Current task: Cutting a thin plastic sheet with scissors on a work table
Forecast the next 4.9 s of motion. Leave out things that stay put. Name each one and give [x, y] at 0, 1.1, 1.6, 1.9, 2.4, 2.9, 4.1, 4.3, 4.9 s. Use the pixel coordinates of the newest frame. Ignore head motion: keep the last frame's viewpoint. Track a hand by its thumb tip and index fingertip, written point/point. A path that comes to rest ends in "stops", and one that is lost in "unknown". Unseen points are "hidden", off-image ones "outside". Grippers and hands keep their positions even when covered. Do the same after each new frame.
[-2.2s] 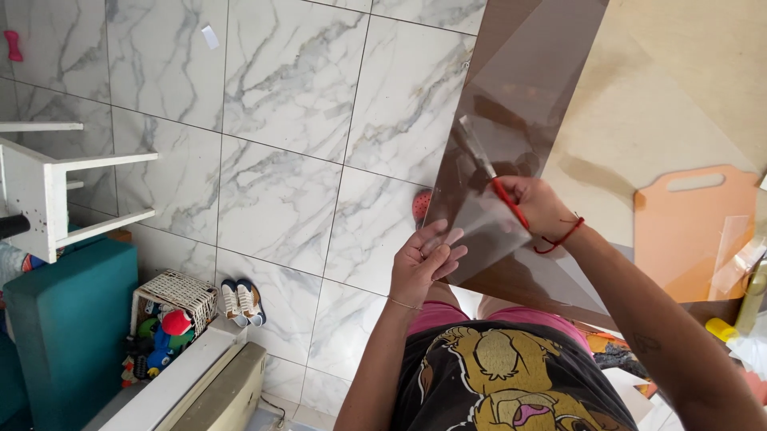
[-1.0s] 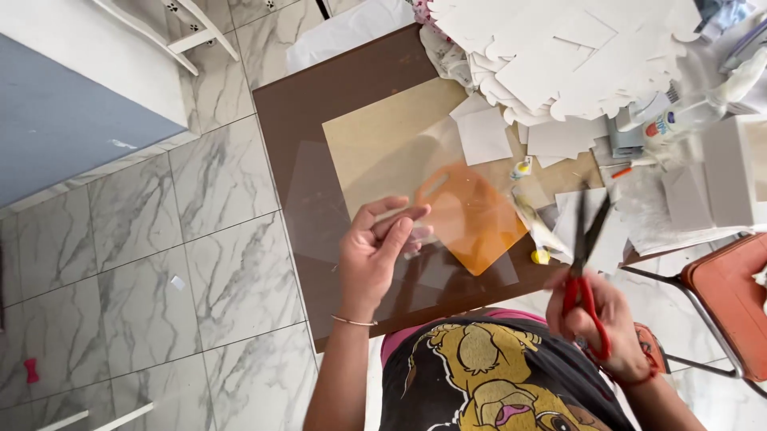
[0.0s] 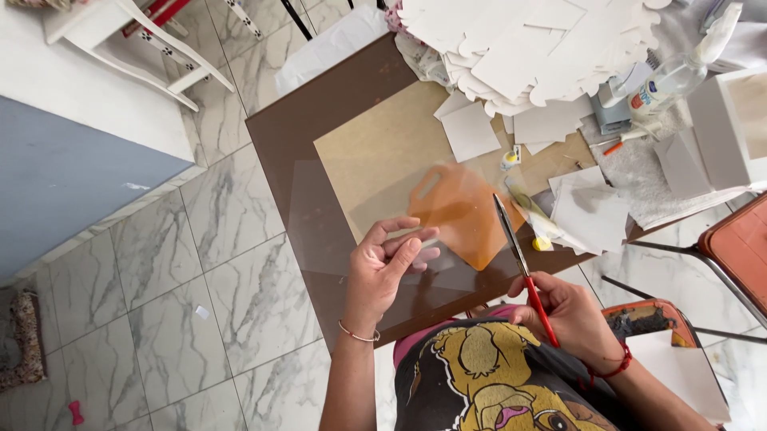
red-handled scissors: [525, 273] [501, 207] [519, 172] [593, 197] [670, 230] [645, 253] [523, 246] [485, 242] [429, 267]
large clear plastic sheet: [369, 218] [369, 218] [369, 218] [369, 218] [369, 218] [369, 218] [361, 193] [347, 208] [364, 234]
small clear plastic piece: [453, 215] [435, 205] [440, 199] [511, 210] [610, 220] hidden hidden hidden hidden
left hand: [415, 242]/[415, 229] [427, 222]/[426, 205] [430, 218]/[428, 205] [496, 246]/[487, 216] [395, 276]/[391, 265] [358, 281]/[355, 282] [296, 231]/[300, 231] [303, 236]/[306, 234] [338, 288]/[332, 279]
right hand: [506, 315]/[512, 303] [485, 238]/[485, 233] [492, 192]/[497, 189] [555, 215]/[569, 212] [638, 228]/[649, 238] [631, 213]/[619, 209] [498, 252]/[504, 262] [465, 257]/[473, 263] [408, 274]/[421, 275]

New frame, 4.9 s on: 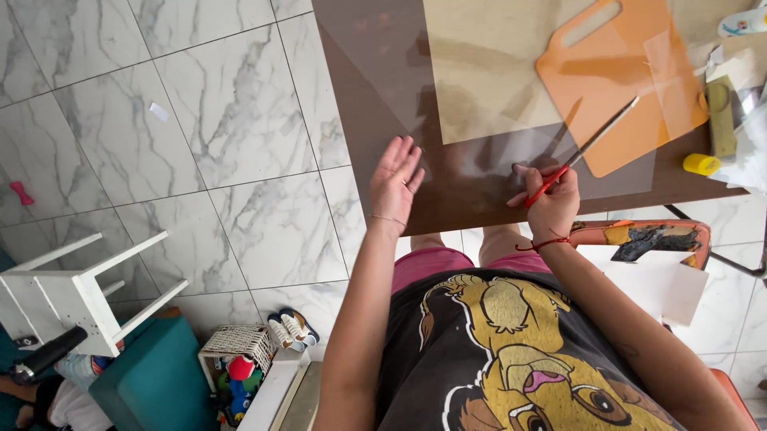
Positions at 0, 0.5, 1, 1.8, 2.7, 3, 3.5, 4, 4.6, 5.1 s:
red-handled scissors: [568, 165] [562, 176] [562, 179] [522, 126] [655, 171] [524, 176] [518, 183] [646, 143] [632, 133] [632, 133]
large clear plastic sheet: [461, 78] [467, 80] [479, 90] [482, 90] [482, 89] [482, 99] [483, 96] [486, 94] [501, 60] [496, 66]
small clear plastic piece: [491, 174] [498, 168] [496, 176] [458, 166] [456, 166] [451, 169] [453, 167] [450, 176] stops
left hand: [412, 158]/[397, 137] [459, 178]/[428, 162] [454, 175]/[440, 157] [435, 187]/[418, 157] [428, 188]/[421, 161] [428, 192]/[417, 158] [427, 193]/[416, 157] [418, 191]/[410, 156] [412, 195]/[406, 159] [410, 190]/[405, 163]
right hand: [530, 167]/[545, 171] [528, 174]/[537, 179] [519, 187]/[539, 186] [511, 162]/[518, 146] [607, 178]/[630, 183] [512, 192]/[525, 183] [511, 204]/[518, 194] [628, 169]/[642, 154] [724, 155]/[724, 149] outside

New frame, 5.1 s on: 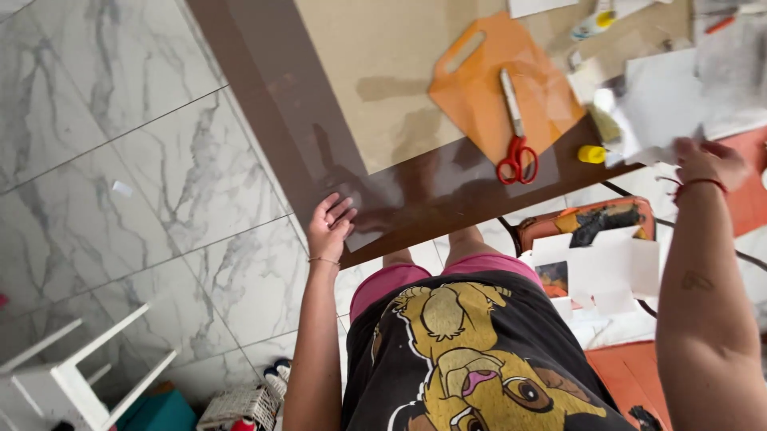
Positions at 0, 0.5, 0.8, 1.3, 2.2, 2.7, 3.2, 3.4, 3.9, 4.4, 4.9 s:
red-handled scissors: [518, 134] [518, 134] [518, 134] [518, 134] [519, 135] [519, 153] [474, 212] [414, 216] [406, 214] stops
large clear plastic sheet: [378, 102] [377, 125] [381, 130] [384, 127] [379, 140] [377, 147] [380, 153] [381, 153] [380, 159] stops
small clear plastic piece: [381, 201] [374, 201] [374, 200] [375, 198] [367, 204] [365, 205] [364, 206] [364, 208] [362, 210] [361, 210] [358, 217]
right hand: [675, 138]/[693, 144] [684, 150]/[690, 156] [500, 181]/[507, 170] [484, 177]/[492, 165] [513, 169]/[528, 151] [516, 187]/[523, 167] [461, 232]/[474, 221] [414, 234]/[420, 219] [421, 233]/[413, 213] [419, 237]/[411, 216] [412, 237]/[416, 219]

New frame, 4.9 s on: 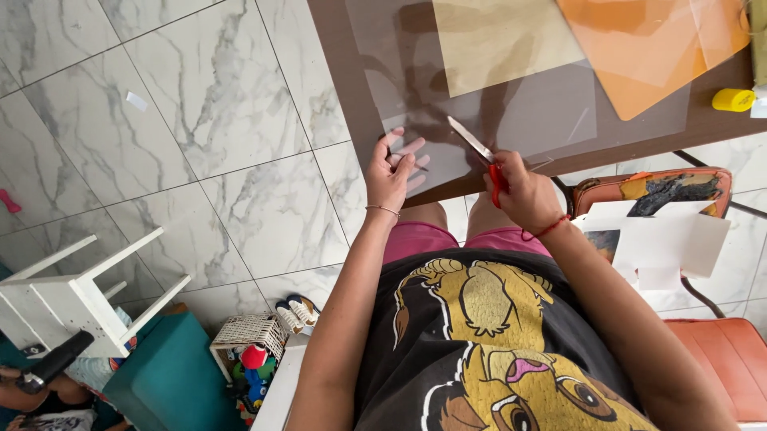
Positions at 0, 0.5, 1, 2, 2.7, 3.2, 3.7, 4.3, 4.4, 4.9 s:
red-handled scissors: [490, 160] [540, 229] [509, 203] [506, 202] [501, 181] [502, 171] [518, 167] [540, 117] [538, 115] [518, 123]
large clear plastic sheet: [471, 78] [473, 78] [468, 70] [467, 70] [474, 66] [477, 63] [472, 51] [471, 48] stops
small clear plastic piece: [434, 150] [442, 150] [444, 146] [446, 146] [447, 150] [447, 149] [436, 148] [436, 166] [434, 164] [447, 168]
left hand: [412, 155]/[400, 130] [414, 151]/[403, 127] [412, 150]/[400, 124] [412, 153]/[401, 127] [416, 160]/[406, 133] [417, 161]/[408, 134] [406, 165]/[399, 138] [402, 174]/[401, 152] [401, 173]/[400, 151] [408, 177]/[408, 154]
right hand: [493, 182]/[501, 161] [559, 253]/[534, 261] [503, 221]/[493, 225] [489, 226]/[491, 221] [487, 206]/[487, 197] [483, 195]/[486, 194] [515, 190]/[516, 194] [563, 137]/[560, 140] [561, 137]/[562, 139] [546, 138]/[537, 144]

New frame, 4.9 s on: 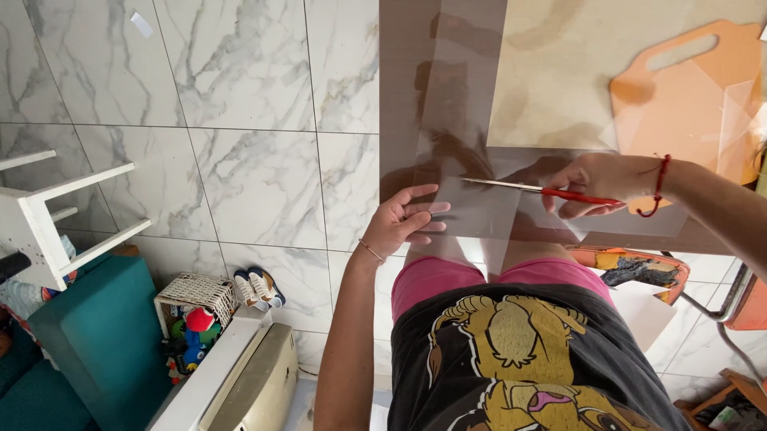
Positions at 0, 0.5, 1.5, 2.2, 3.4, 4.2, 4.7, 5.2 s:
red-handled scissors: [542, 190] [527, 188] [488, 182] [473, 178] [624, 184] [617, 185] [613, 185] [610, 185]
large clear plastic sheet: [527, 108] [517, 111] [501, 113] [496, 108] [512, 115] stops
small clear plastic piece: [467, 215] [458, 218] [449, 221] [447, 222] [539, 202] [538, 211] stops
left hand: [429, 213]/[432, 189] [422, 216]/[426, 189] [415, 221]/[422, 193] [412, 221]/[418, 191] [472, 224]/[460, 203] [517, 255]/[497, 243] [531, 248]/[517, 240] [539, 240]/[523, 230]
right hand: [565, 214]/[555, 217] [543, 213]/[536, 214] [512, 206]/[497, 205] [499, 199]/[479, 195] [585, 207]/[606, 200] stops

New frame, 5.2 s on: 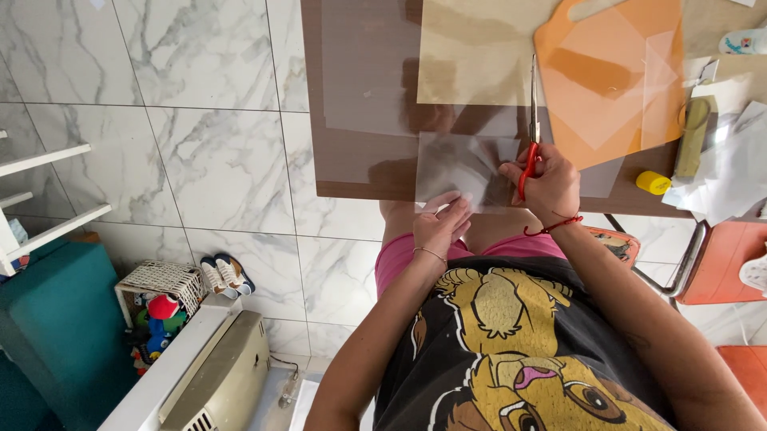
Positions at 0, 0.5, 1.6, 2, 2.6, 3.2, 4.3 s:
red-handled scissors: [533, 144] [561, 167] [530, 171] [529, 174] [506, 169] [507, 164] [488, 155]
small clear plastic piece: [467, 174] [452, 182] [434, 193] [434, 193] [445, 196] stops
left hand: [467, 201]/[455, 194] [448, 207]/[441, 201] [424, 213]/[421, 208] [426, 215]/[428, 211] [434, 217]/[435, 211] [438, 223]/[437, 209] [437, 223]/[437, 209]
right hand: [509, 167]/[528, 160] [542, 200]/[557, 196] [540, 203]/[539, 195] [541, 198]/[539, 202] [522, 194]/[525, 199] [524, 189]/[532, 195] [498, 186]/[505, 187]

